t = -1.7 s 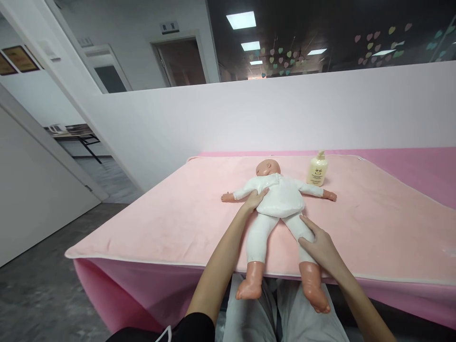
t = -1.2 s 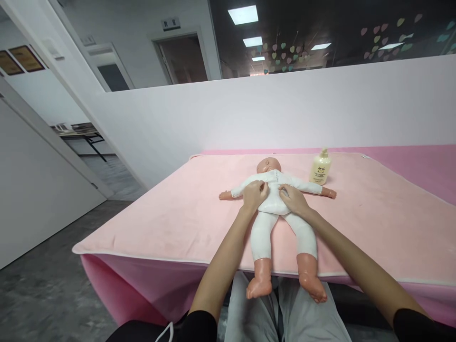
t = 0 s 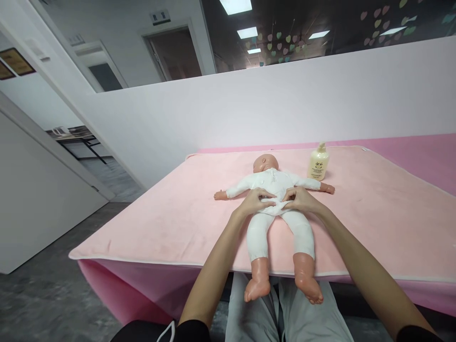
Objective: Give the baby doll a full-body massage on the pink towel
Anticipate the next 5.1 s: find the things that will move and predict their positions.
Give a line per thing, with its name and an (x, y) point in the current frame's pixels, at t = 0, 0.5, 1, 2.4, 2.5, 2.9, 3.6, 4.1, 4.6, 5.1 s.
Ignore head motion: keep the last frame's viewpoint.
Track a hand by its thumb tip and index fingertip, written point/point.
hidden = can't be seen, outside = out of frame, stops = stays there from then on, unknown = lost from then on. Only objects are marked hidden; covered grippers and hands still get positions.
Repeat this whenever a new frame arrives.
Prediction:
left hand: (276, 205)/(277, 199) (276, 203)/(276, 201) (267, 187)/(267, 181) (268, 185)/(268, 178) (268, 186)/(268, 179) (265, 184)/(267, 183) (266, 183)/(267, 181) (260, 180)/(262, 178) (255, 180)/(260, 177) (253, 179)/(257, 179)
right hand: (281, 208)/(283, 206) (280, 199)/(277, 193) (278, 195)/(279, 198) (278, 186)/(275, 187) (278, 186)/(276, 188) (281, 176)/(278, 172) (276, 179)/(275, 181) (282, 180)/(279, 177) (289, 180)/(283, 179) (289, 181)/(284, 179)

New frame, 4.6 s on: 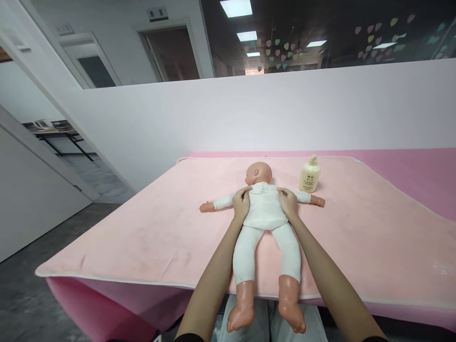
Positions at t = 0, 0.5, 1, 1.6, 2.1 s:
left hand: (247, 191)/(252, 188) (244, 190)/(249, 189) (251, 192)/(250, 194) (245, 192)/(245, 203) unknown
right hand: (281, 192)/(276, 190) (281, 192)/(276, 190) (281, 192)/(276, 190) (284, 193)/(279, 192) (280, 191)/(283, 199)

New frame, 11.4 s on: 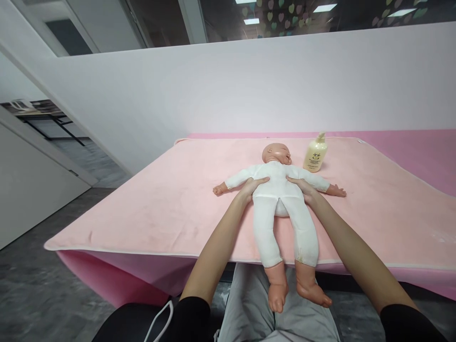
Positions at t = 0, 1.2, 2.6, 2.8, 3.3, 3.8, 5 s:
left hand: (272, 178)/(269, 177) (254, 172)/(251, 185) (249, 172)/(254, 185) (249, 171)/(255, 184) (250, 171)/(254, 185) stops
right hand: (284, 179)/(280, 179) (303, 169)/(312, 179) (303, 166)/(305, 181) (302, 167)/(305, 181) stops

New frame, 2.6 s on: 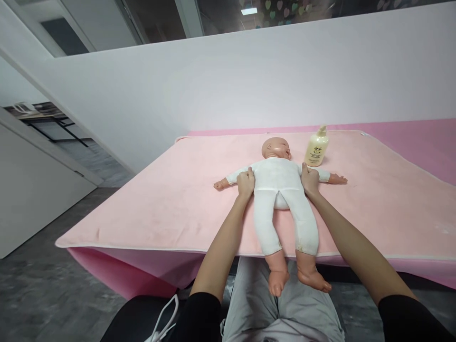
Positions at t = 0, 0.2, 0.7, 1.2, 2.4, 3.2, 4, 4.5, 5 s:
right hand: (304, 160)/(306, 175) (304, 162)/(306, 176) (304, 163)/(306, 176) (303, 162)/(307, 176) (302, 163)/(307, 176) (299, 171)/(309, 176) (294, 165)/(310, 176) (302, 168)/(310, 176) (307, 159)/(308, 176)

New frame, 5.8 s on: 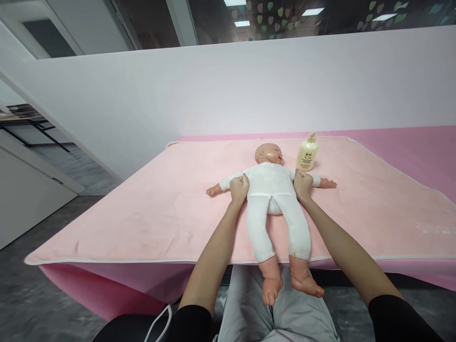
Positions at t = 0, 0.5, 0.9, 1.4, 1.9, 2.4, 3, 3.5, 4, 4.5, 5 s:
left hand: (244, 175)/(241, 186) (244, 177)/(242, 187) (244, 179)/(241, 186) (254, 159)/(249, 169) (276, 156)/(272, 149) (256, 155)/(250, 150) (256, 153)/(257, 147) (266, 149)/(263, 142) (260, 148)/(262, 142) (255, 149)/(262, 144) (262, 149)/(264, 143)
right hand: (297, 170)/(301, 181) (298, 172)/(302, 181) (296, 175)/(301, 181) (295, 178)/(297, 181) (294, 176)/(296, 181) (292, 161)/(297, 168) (265, 150)/(268, 145) stops

